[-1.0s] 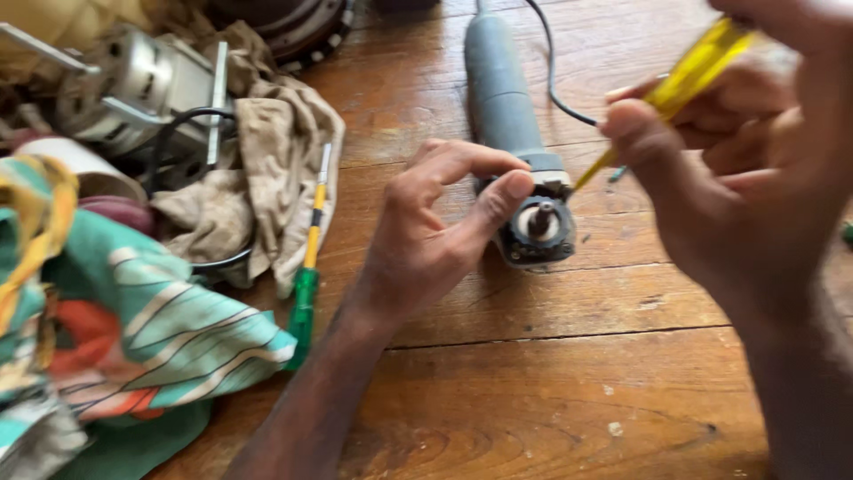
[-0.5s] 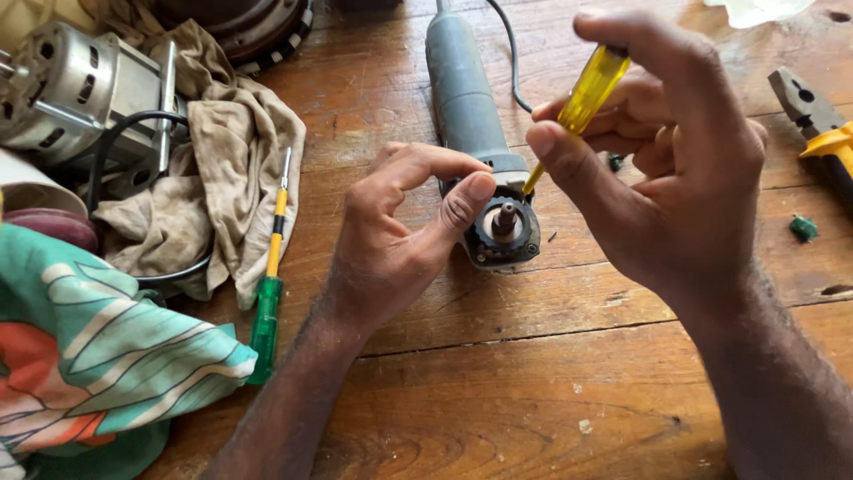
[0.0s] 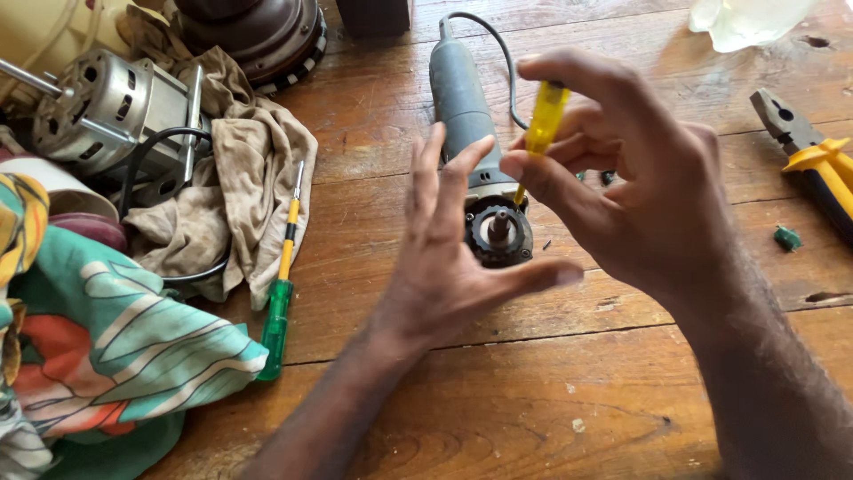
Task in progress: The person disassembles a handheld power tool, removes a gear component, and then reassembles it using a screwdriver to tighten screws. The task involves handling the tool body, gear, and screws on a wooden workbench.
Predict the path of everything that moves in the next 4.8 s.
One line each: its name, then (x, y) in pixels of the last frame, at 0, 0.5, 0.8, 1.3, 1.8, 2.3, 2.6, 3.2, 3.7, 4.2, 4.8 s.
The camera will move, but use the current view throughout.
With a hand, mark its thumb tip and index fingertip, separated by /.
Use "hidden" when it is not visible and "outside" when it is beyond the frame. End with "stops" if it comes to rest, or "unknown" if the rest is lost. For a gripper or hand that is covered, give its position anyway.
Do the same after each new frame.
yellow screwdriver: (538, 135) (526, 76) (534, 90) (526, 100) (518, 95) (528, 100) (525, 104) (526, 103) (519, 94) (533, 86) (530, 87)
grey angle grinder: (473, 147) (473, 112) (475, 114) (477, 114) (478, 105) (477, 108) (477, 108) (477, 107) (477, 107) (476, 107) (473, 113)
left hand: (562, 263)/(488, 144) (546, 201)/(483, 107) (542, 210)/(490, 116) (547, 207)/(497, 113) (550, 205)/(499, 112) (551, 205)/(496, 112) (552, 205)/(496, 113) (552, 204)/(498, 114) (546, 206)/(495, 112) (549, 207)/(496, 114) (504, 146)/(506, 115)
right hand: (509, 152)/(537, 71) (494, 89)/(525, 3) (513, 105)/(526, 33) (522, 64)/(516, 21) (538, 68)/(522, 52) (540, 31)/(537, 37) (544, 47)/(532, 45) (539, 51)/(533, 63) (541, 80)/(522, 37) (539, 75)/(546, 30) (537, 70)/(533, 24)

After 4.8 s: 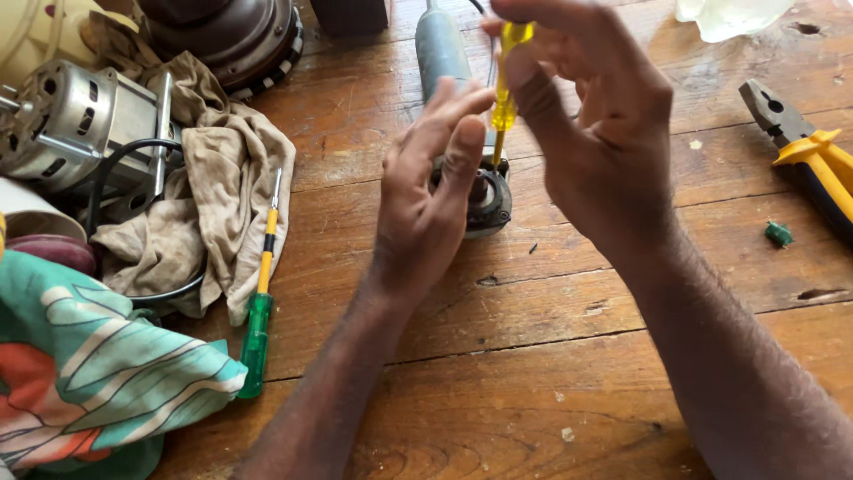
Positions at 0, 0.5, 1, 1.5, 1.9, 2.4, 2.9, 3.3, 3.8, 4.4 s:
yellow screwdriver: (508, 88) (507, 91) (603, 74) (560, 128) (538, 137) (526, 156) (530, 157) (520, 162) (520, 141) (516, 143)
left hand: (487, 148)/(490, 113) (521, 143)/(502, 114) (540, 238)/(521, 163) (533, 224)/(525, 157) (531, 217)/(514, 152) (525, 218)/(520, 157) (519, 221)/(517, 159) (516, 222)/(509, 158) (529, 223)/(511, 148) (528, 196)/(515, 170)
right hand: (514, 70)/(509, 22) (516, 78)/(514, 15) (600, 67)/outside (534, 141)/(579, 58) (503, 153)/(539, 78) (525, 111)/(521, 82) (534, 111)/(524, 83) (513, 109)/(505, 89) (526, 107)/(517, 74) (532, 117)/(515, 68)

